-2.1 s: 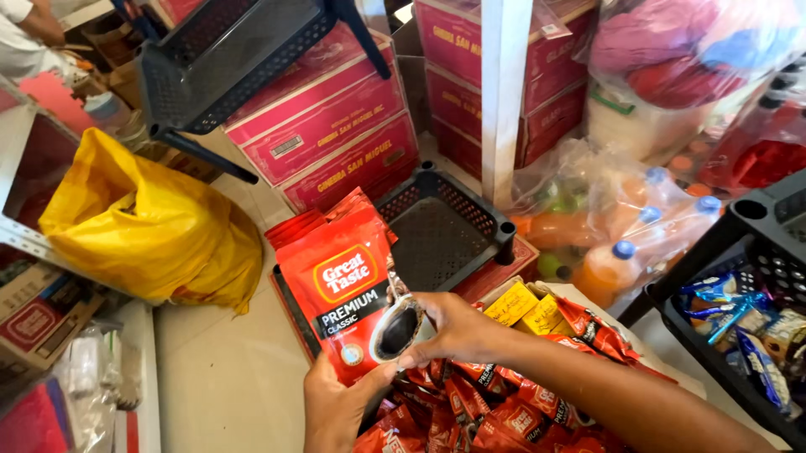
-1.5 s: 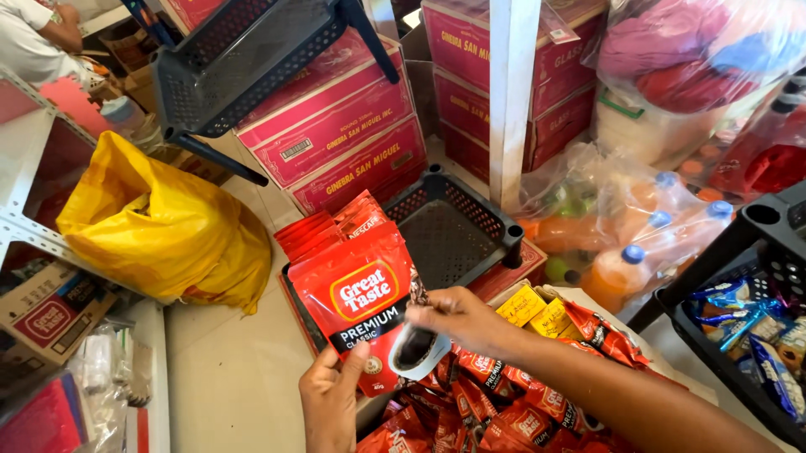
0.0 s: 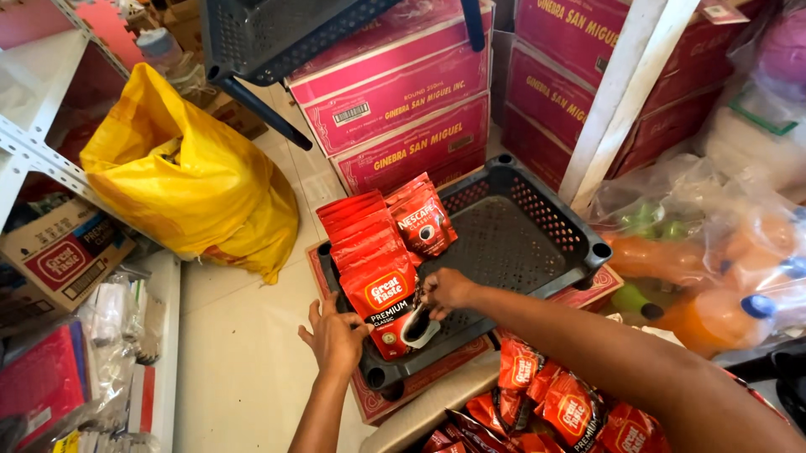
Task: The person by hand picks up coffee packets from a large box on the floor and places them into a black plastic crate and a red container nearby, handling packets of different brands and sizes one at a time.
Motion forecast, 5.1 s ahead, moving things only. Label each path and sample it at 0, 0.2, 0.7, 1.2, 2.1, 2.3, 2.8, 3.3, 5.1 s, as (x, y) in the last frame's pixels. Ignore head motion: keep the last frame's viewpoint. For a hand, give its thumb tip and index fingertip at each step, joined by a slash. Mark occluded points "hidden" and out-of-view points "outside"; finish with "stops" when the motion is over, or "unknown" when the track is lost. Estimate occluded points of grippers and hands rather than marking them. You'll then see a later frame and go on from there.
left hand: (372, 330)/(367, 331) (371, 327)/(364, 329) (400, 321)/(390, 334) (436, 332)/(434, 333) (431, 388)/(426, 379) (437, 439)/(432, 439) (425, 446)/(425, 438) outside outside
right hand: (421, 298)/(425, 300) (421, 297)/(425, 299) (425, 301)/(426, 299) (422, 295)/(425, 298) (462, 399)/(453, 378) (478, 437)/(465, 410) (536, 434)/(527, 413) (539, 436)/(541, 421) (582, 361)/(584, 352)

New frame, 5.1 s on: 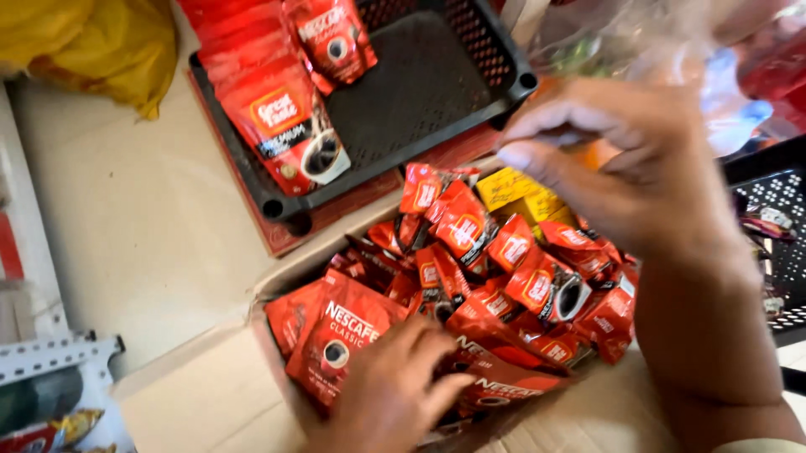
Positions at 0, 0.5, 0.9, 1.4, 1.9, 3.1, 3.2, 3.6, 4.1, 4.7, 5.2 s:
red Nescafe Classic coffee pouch: hidden hidden hidden (383, 268) (385, 271) (349, 215) (343, 222) (405, 277) (429, 404) (433, 394) (435, 387)
red Nescafe Classic coffee pouch: (344, 337) (356, 349) (356, 349) (356, 349) (356, 349) (356, 349) (356, 349) (356, 349) (364, 368) (348, 405) (335, 423)
right hand: (516, 151)/(519, 142) (512, 144)/(524, 136) (507, 160)/(519, 146) (492, 180)/(500, 162) (480, 189)/(479, 170) (406, 238)/(381, 200) (403, 247)/(380, 214) (450, 280)/(455, 252) (466, 415)/(423, 388) (425, 424)/(400, 417) (368, 302)/(376, 291)

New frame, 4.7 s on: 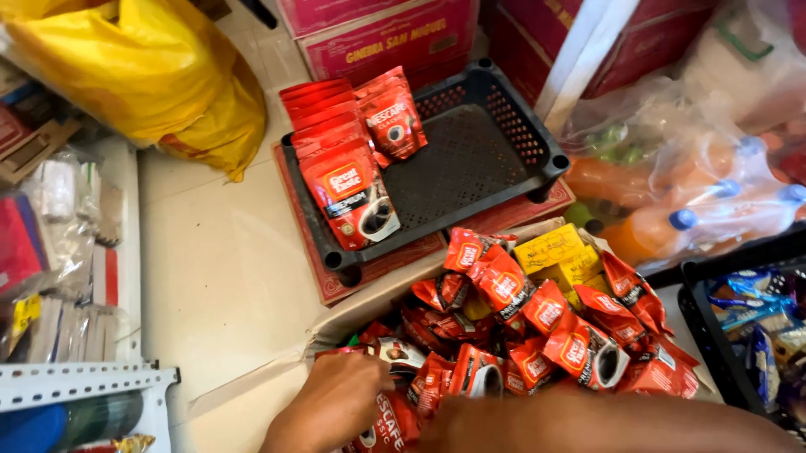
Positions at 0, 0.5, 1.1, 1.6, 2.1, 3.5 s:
red Nescafe Classic coffee pouch: hidden hidden (393, 346) (410, 326) (423, 305) (363, 346)
red Nescafe Classic coffee pouch: (384, 425) (370, 442) (368, 434) (366, 438) (359, 425) (354, 425)
left hand: (364, 396)/(373, 389) (370, 409)/(375, 408) (354, 410)/(366, 411) (350, 409)/(369, 405) (319, 386)/(332, 388) (347, 318)/(356, 308)
right hand: outside (406, 338)/(414, 328) (399, 366)/(408, 342) (426, 307)/(435, 300) (443, 276)/(460, 271) (413, 378)/(385, 355)

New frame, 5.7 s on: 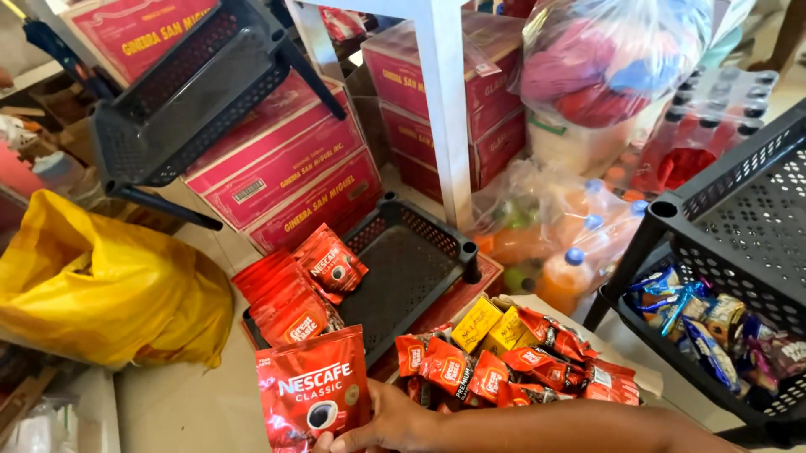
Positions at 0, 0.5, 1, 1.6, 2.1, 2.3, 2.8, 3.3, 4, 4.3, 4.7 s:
red Nescafe Classic coffee pouch: (315, 390) (283, 401) (291, 373) (291, 269) (340, 269) (347, 279) (346, 288) stops
right hand: (340, 447)/(323, 400) (323, 445)/(312, 419) (336, 403)/(332, 386) (329, 258)/(328, 261) (363, 254)/(364, 256) (367, 267)/(370, 268) (364, 282)/(365, 274) (356, 263)/(356, 262) (358, 272)/(371, 272) (363, 286)/(378, 287) (368, 287)/(380, 287)

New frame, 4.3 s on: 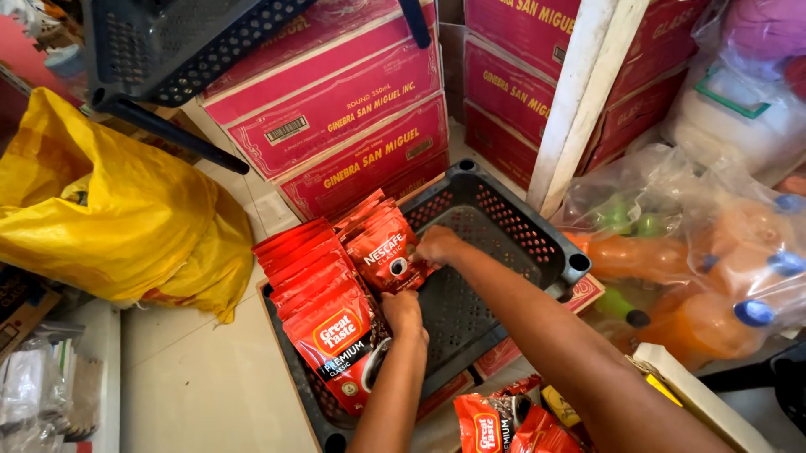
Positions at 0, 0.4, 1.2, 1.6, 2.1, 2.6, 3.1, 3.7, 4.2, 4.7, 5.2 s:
left hand: (413, 290)/(399, 281) (413, 297)/(410, 292) outside/(411, 448) outside outside outside outside outside outside outside outside
right hand: (408, 255)/(425, 259) (414, 258)/(428, 260) outside outside outside outside outside outside outside outside outside

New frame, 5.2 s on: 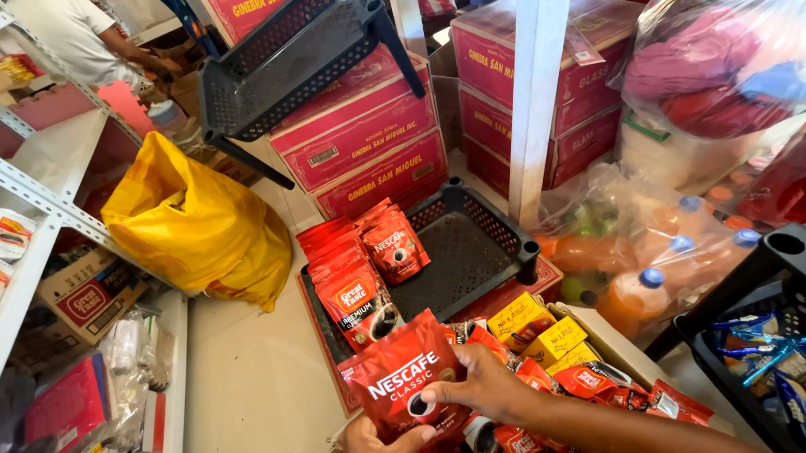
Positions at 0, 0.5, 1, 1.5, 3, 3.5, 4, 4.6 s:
red Nescafe Classic coffee pouch: (405, 380) (393, 367) (392, 354) (382, 233) (401, 256) (402, 260) (397, 244) (397, 244)
left hand: (426, 430)/(419, 379) (412, 417)/(401, 381) (390, 382)/(391, 371) (363, 257)/(356, 268) (436, 291)/(415, 276) (430, 301)/(420, 282) (401, 321)/(408, 309) (390, 387)/(398, 375)
right hand: (426, 397)/(418, 378) (429, 394)/(418, 379) (433, 361)/(439, 359) (420, 228)/(421, 226) (429, 261)/(427, 258) (438, 240)/(433, 233) (414, 258)/(410, 249) (433, 439)/(422, 423)

